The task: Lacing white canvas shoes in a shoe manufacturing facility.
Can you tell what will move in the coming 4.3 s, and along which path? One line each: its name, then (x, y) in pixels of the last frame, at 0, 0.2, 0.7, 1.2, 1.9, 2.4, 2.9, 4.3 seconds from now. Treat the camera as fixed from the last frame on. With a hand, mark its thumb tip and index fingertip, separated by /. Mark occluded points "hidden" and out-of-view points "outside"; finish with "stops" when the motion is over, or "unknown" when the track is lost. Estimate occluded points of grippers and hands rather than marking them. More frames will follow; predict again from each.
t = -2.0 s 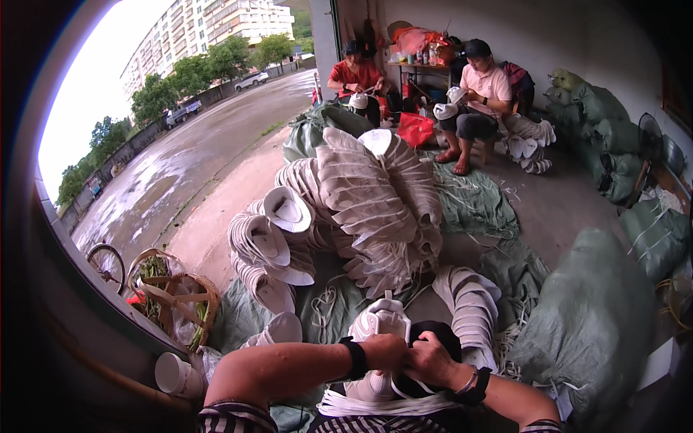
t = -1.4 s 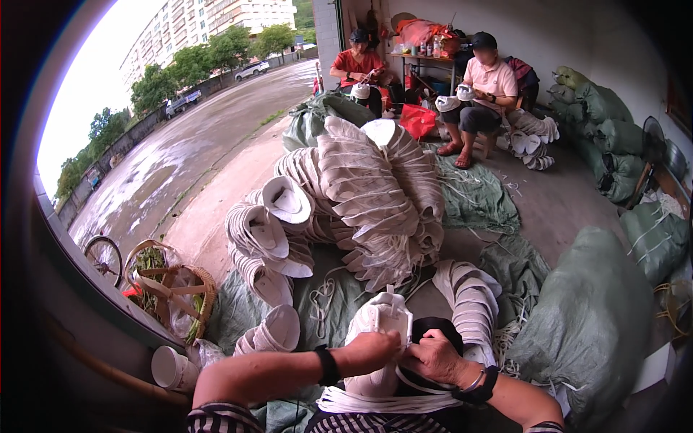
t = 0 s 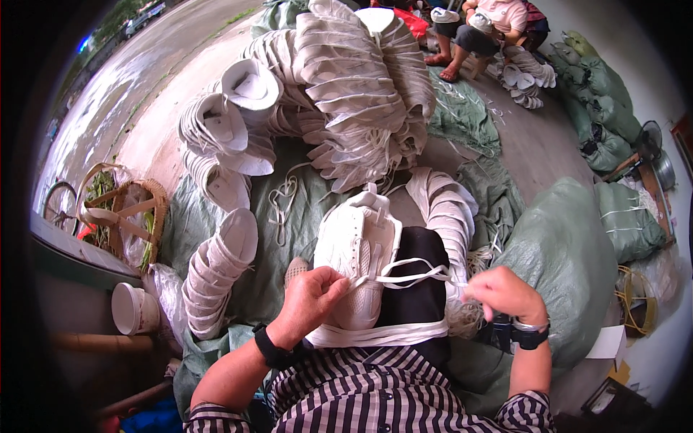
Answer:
white shoelace: (406, 275) (404, 280) (361, 279) (364, 281) (368, 264) (400, 270) (400, 276) (539, 227)
left hand: (345, 283)/(339, 285) (344, 287)/(339, 287) (347, 281)/(340, 286) (357, 286)/(346, 283) (360, 283)/(360, 273) (366, 272)/(364, 264) (391, 238)/(391, 235) (416, 266)/(421, 274)
right hand: (472, 292)/(469, 299) (471, 285)/(464, 289) (366, 265)/(358, 274) (367, 274)/(355, 273) (370, 276)/(372, 271) (409, 212)/(408, 215) (397, 222)/(377, 226) unknown

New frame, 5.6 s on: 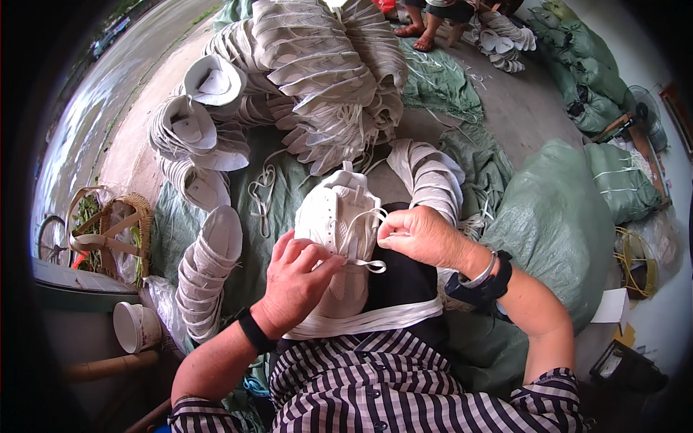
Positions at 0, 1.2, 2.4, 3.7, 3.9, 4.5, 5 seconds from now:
white canvas shoe upper: (339, 240) (339, 242) (331, 247) (328, 242) stops
white shoelace: (366, 258) (372, 249) (449, 247) (337, 262) (343, 261) stops
left hand: (326, 270)/(339, 255) (338, 267)/(327, 261) (321, 265)/(317, 250) (136, 226)/(140, 221) (286, 225)/(296, 230) (316, 262)/(314, 268) (317, 255)/(318, 270)
right hand: (383, 241)/(383, 239) (378, 278)/(385, 279) (398, 194)/(385, 173) (541, 262)/(544, 253) (507, 241)/(516, 218) (369, 258)/(375, 259) (365, 264)/(373, 262)

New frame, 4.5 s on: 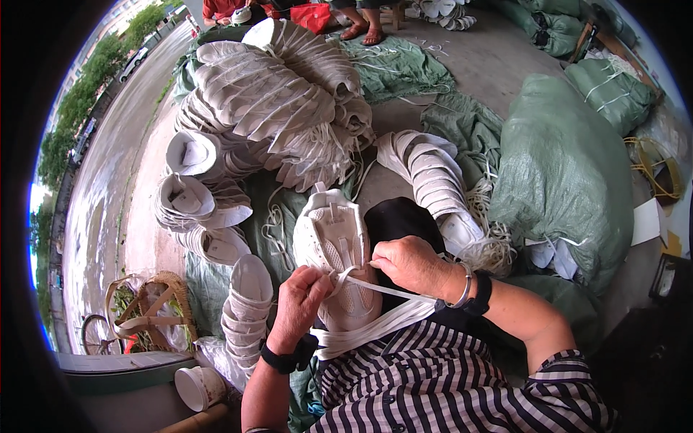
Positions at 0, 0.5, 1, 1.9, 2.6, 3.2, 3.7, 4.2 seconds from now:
white canvas shoe upper: (337, 258) (342, 257) (338, 258) (313, 257) (335, 252) (357, 246) (366, 238) (349, 256)
white shoelace: (353, 279) (350, 276) (348, 277) (348, 278) (377, 285) (392, 283) (349, 261) (339, 265)
left hand: (325, 281)/(326, 287) (324, 274)/(331, 288) (323, 277)/(329, 291) (323, 272)/(324, 262) (371, 256)/(362, 252) (378, 258)/(368, 255) (332, 239)/(329, 234) (124, 311)/(125, 307)
right hand: (373, 262)/(380, 260) (371, 268)/(378, 264) (372, 263)/(375, 267) (362, 257)/(357, 252) (377, 259)/(377, 252) (389, 258)/(386, 251) (351, 270)/(348, 271) (592, 141)/(589, 136)

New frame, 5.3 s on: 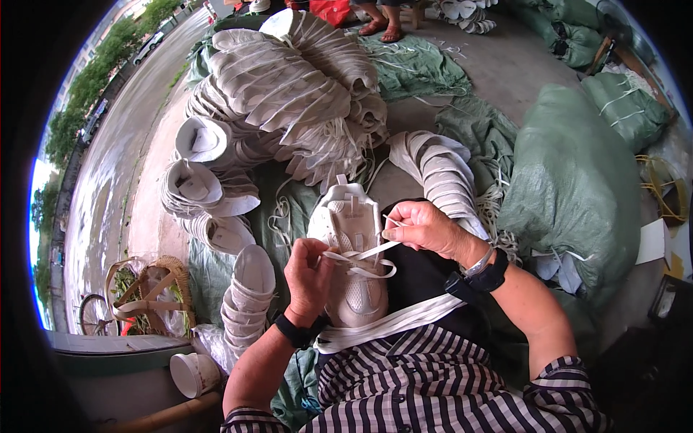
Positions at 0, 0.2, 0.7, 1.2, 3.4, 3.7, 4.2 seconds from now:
white canvas shoe upper: (349, 254) (346, 255) (347, 256) (346, 255) (363, 256) (362, 252) (357, 252)
left hand: (330, 253)/(322, 253) (332, 260)/(321, 266) (341, 276)/(327, 271) (327, 282)/(335, 277) (272, 230)/(277, 231) (235, 220)/(243, 216) (337, 274)/(343, 263)
right hand: (386, 231)/(387, 231) (390, 226)/(392, 226) (393, 222)/(395, 222) (393, 221)/(395, 223) (383, 261)/(379, 256) (379, 266)/(375, 270) (390, 240)/(392, 236)

